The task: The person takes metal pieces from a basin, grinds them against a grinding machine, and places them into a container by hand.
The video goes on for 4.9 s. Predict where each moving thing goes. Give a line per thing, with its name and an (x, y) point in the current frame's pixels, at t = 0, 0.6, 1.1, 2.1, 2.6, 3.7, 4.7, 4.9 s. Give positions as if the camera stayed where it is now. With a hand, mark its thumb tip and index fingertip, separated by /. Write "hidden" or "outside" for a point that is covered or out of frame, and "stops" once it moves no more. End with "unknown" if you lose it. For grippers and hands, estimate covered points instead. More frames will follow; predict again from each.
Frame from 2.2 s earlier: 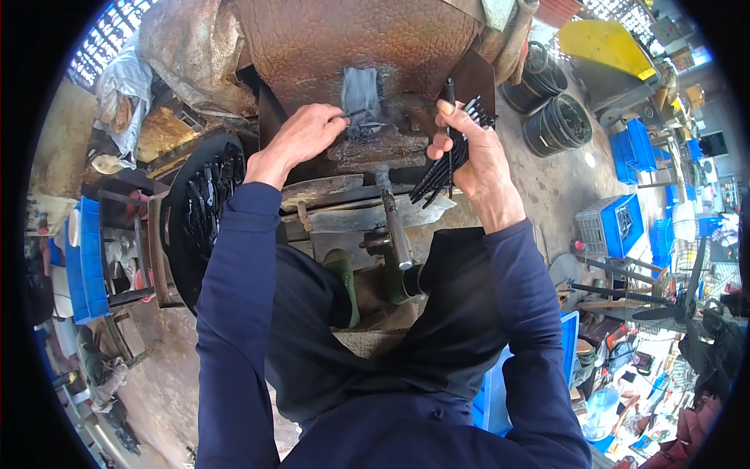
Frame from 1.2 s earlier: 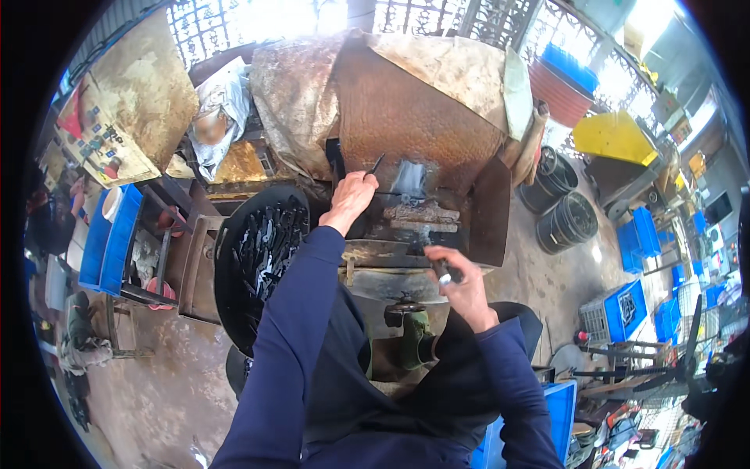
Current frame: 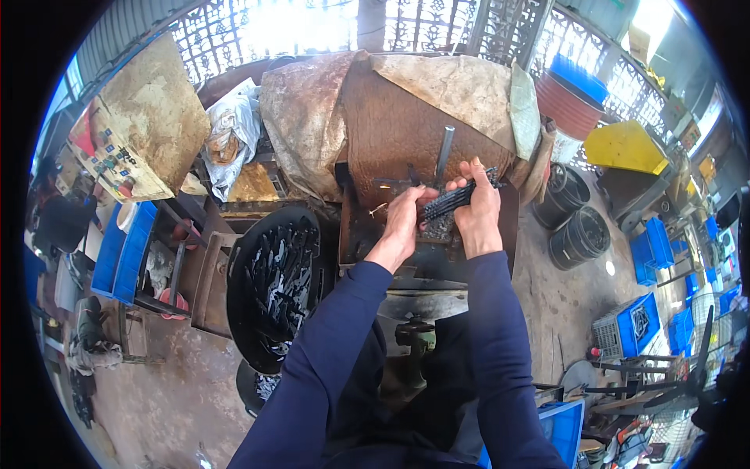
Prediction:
bundle of dark metal pieces: (458, 197) (472, 199) (439, 229) (491, 260) (519, 299) hidden outside outside
flat metal blade blank: (414, 182) (421, 187) hidden hidden (515, 260) hidden hidden hidden
left hand: (419, 187)/(431, 195) (426, 189)/(439, 194) (435, 205)/(435, 199) (498, 234)/(502, 224) (533, 287)/(538, 278) (450, 226)/(453, 227) (443, 222)/(443, 225) (438, 192)/(443, 198)
right hand: (472, 161)/(471, 162) (466, 176)/(472, 169) (420, 234)/(415, 205) (495, 292)/(499, 291) (519, 327)/(516, 327) outside outside outside

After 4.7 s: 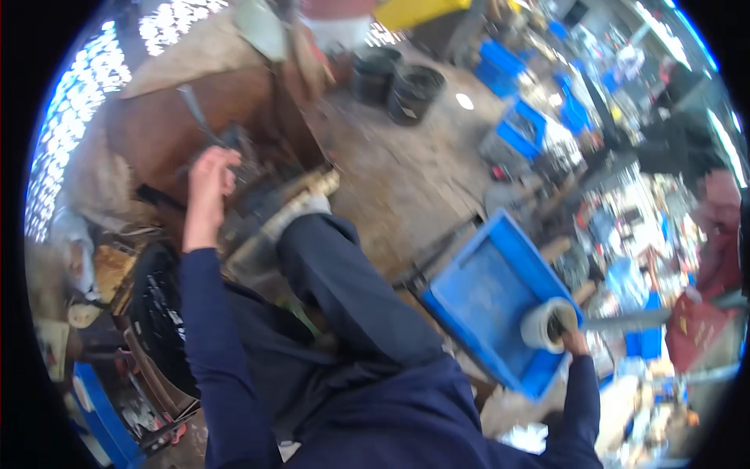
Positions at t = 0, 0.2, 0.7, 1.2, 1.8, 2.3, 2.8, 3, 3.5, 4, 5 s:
bundle of dark metal pieces: (557, 328) (571, 325) (494, 276) (475, 268) (483, 255) (473, 249) hidden hidden hidden hidden hidden
flat metal blade blank: hidden hidden hidden hidden hidden (164, 151) (176, 153) (179, 157) (190, 151) (185, 156) (177, 150)
left hand: (227, 154)/(232, 156) (214, 136)/(223, 137) (197, 150)/(205, 146) unknown
right hand: (564, 333)/(563, 335) (569, 335)/(570, 336) (493, 280)/(486, 286) (484, 249)/(474, 258) (480, 255)/(498, 252) (488, 226)/(489, 222) (231, 117)/(235, 108) (207, 122)/(214, 120) stops

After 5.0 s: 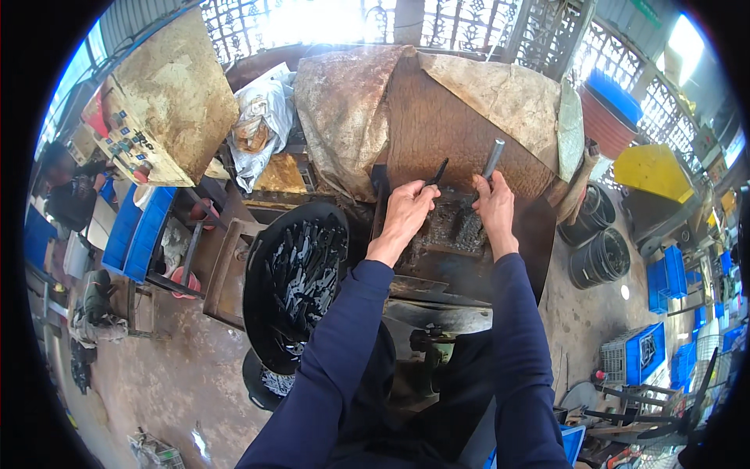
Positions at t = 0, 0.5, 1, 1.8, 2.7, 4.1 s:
hinged grinding jig with lever handle: (478, 191) (476, 204) (459, 286) (460, 295) (460, 295) (466, 236)
flat metal blade blank: hidden hidden hidden (482, 218) (499, 254) hidden
flat metal blade blank: (436, 177) (434, 174) (434, 200) (462, 208) (443, 236) hidden
left hand: (433, 188)/(435, 198) (436, 188)/(433, 195) (432, 211)/(424, 212) (463, 226)/(461, 236) (428, 242)/(436, 238) (417, 185)/(416, 182)
right hand: (476, 178)/(481, 180) (475, 190)/(477, 194) (464, 320)/(453, 303) (490, 229)/(485, 221) (506, 247)/(500, 241) (467, 231)/(472, 228)

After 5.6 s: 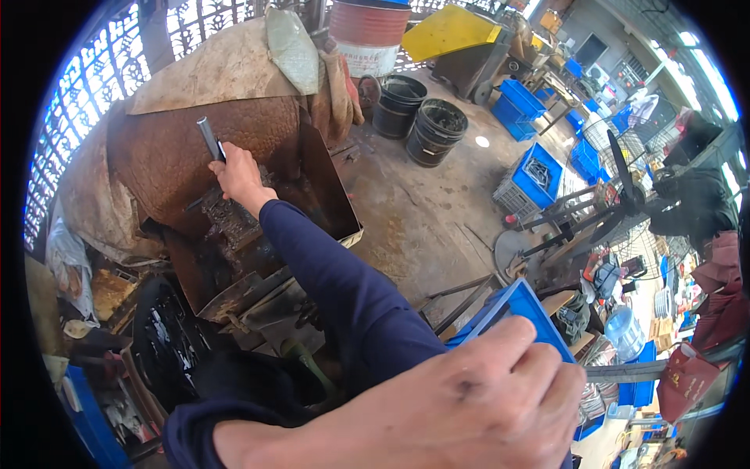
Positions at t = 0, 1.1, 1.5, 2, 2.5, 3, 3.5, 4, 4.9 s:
hinged grinding jig with lever handle: (227, 181) (225, 176) (221, 183) (234, 171) (239, 170) (244, 171) (233, 177) (229, 176) (223, 177)
flat metal blade blank: (221, 152) (222, 153) (218, 156) (233, 148) (237, 139) (241, 135) (229, 151) (227, 153) (221, 155)
flat metal blade blank: hidden hidden hidden hidden hidden (177, 375) (153, 350) (158, 180) (174, 210)
flat metal blade blank: hidden hidden hidden hidden hidden (167, 369) (147, 345) (158, 171) (174, 203)
left hand: (546, 411)/(534, 398) (189, 375)/(188, 374) (184, 380)/(191, 383) (206, 368)/(202, 368) (209, 362)/(208, 367) (174, 370)/(176, 370) (154, 348)/(154, 338) (163, 181)/(171, 180) (182, 216)/(187, 219)
right hand: (214, 162)/(224, 163) (213, 166)/(221, 165) (207, 173)/(214, 171) (217, 162)/(224, 158) (221, 155)/(226, 151) (221, 149)/(228, 146) (216, 162)/(224, 162) stops

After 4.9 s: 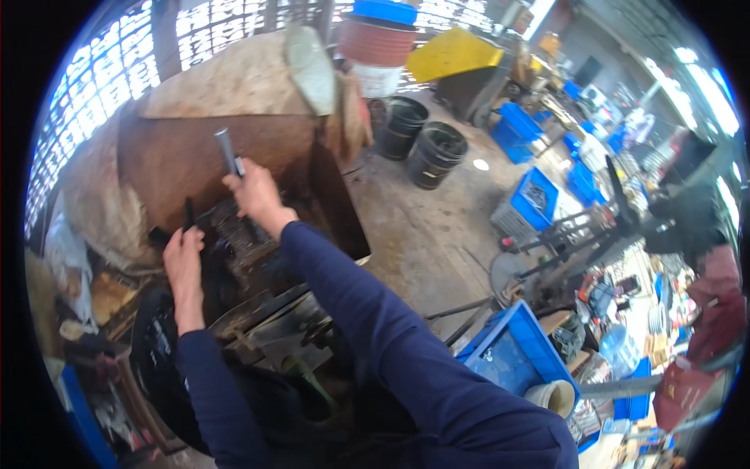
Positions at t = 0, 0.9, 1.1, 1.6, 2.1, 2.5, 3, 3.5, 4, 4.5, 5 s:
hinged grinding jig with lever handle: (241, 190) (254, 183) (254, 184) (257, 198) (279, 273) (287, 285) stops
flat metal blade blank: (240, 168) (260, 160) (260, 160) (264, 174) (270, 186) (276, 197) (284, 212) (295, 210) (301, 204) (320, 226) (299, 208)
flat metal blade blank: hidden hidden hidden hidden hidden hidden (260, 201) (278, 207) (285, 209) (316, 220) hidden
flat metal blade blank: (189, 218) (209, 205) (203, 206) (205, 207) (215, 210) (223, 213) (234, 216) (226, 224) (255, 243) (247, 247) (247, 247)
flat metal blade blank: (189, 211) (200, 202) (193, 204) (198, 204) (225, 231) (240, 247) (237, 212) (230, 221) (245, 248) (225, 231) (222, 235)
left hand: (197, 226)/(200, 229) (202, 218)/(203, 224) (197, 219)/(198, 224) (203, 219)/(205, 231) (226, 231)/(220, 232) (236, 257)/(236, 256) (246, 230)/(252, 237) (228, 238)/(233, 240) (244, 252)/(245, 242) (223, 244)/(223, 249) (219, 250)/(219, 251)
right hand: (232, 177)/(241, 178) (242, 169)/(249, 168) (242, 167)/(249, 168) (245, 185)/(248, 181) (306, 299)/(289, 291) (298, 279)/(290, 278) (263, 201)/(257, 202) (274, 194)/(269, 198) (283, 195)/(277, 204) (299, 221)/(294, 228) (327, 309)/(297, 310)

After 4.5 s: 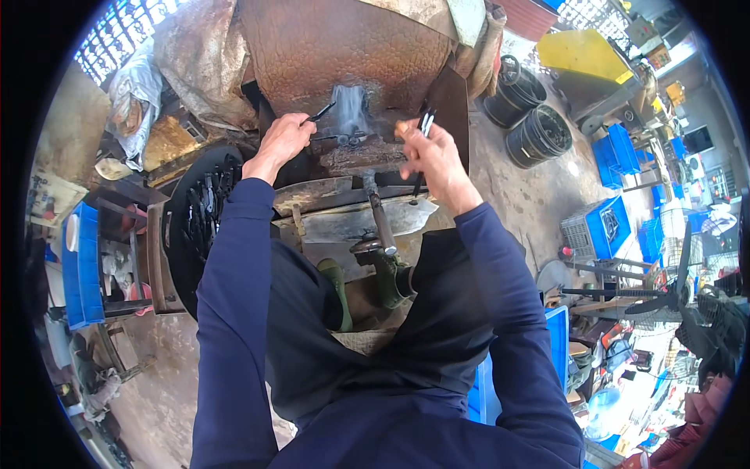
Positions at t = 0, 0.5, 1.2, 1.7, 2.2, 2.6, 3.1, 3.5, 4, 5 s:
hinged grinding jig with lever handle: (370, 185) (367, 187) (372, 104) (367, 85) (366, 85) (366, 79) (367, 80) (368, 81) (363, 84) (369, 84)
flat metal blade blank: (425, 141) (411, 116) (390, 85) (384, 63) (378, 63) (378, 63) (379, 66) (378, 69) (374, 70) (383, 70)
flat metal blade blank: (318, 115) (313, 118) (312, 85) (313, 85) (319, 90) (320, 93) (321, 99) (317, 101) (324, 119) (339, 85)
left hand: (312, 126)/(308, 131) (304, 130)/(302, 133) (305, 97)/(304, 102) (306, 97)/(305, 100) (308, 100)/(308, 106) (310, 104)/(308, 111) (316, 109)/(310, 116) (314, 111)/(309, 115) (319, 128)/(316, 129) (333, 98)/(330, 104)
right hand: (407, 127)/(398, 133) (396, 225)/(366, 213) (365, 87)/(367, 82) (360, 66)/(366, 65) (355, 65)/(364, 62) (357, 65)/(365, 65) (357, 69)/(363, 68) (357, 70)/(364, 68) (354, 71)/(361, 71) (361, 72)/(365, 67)

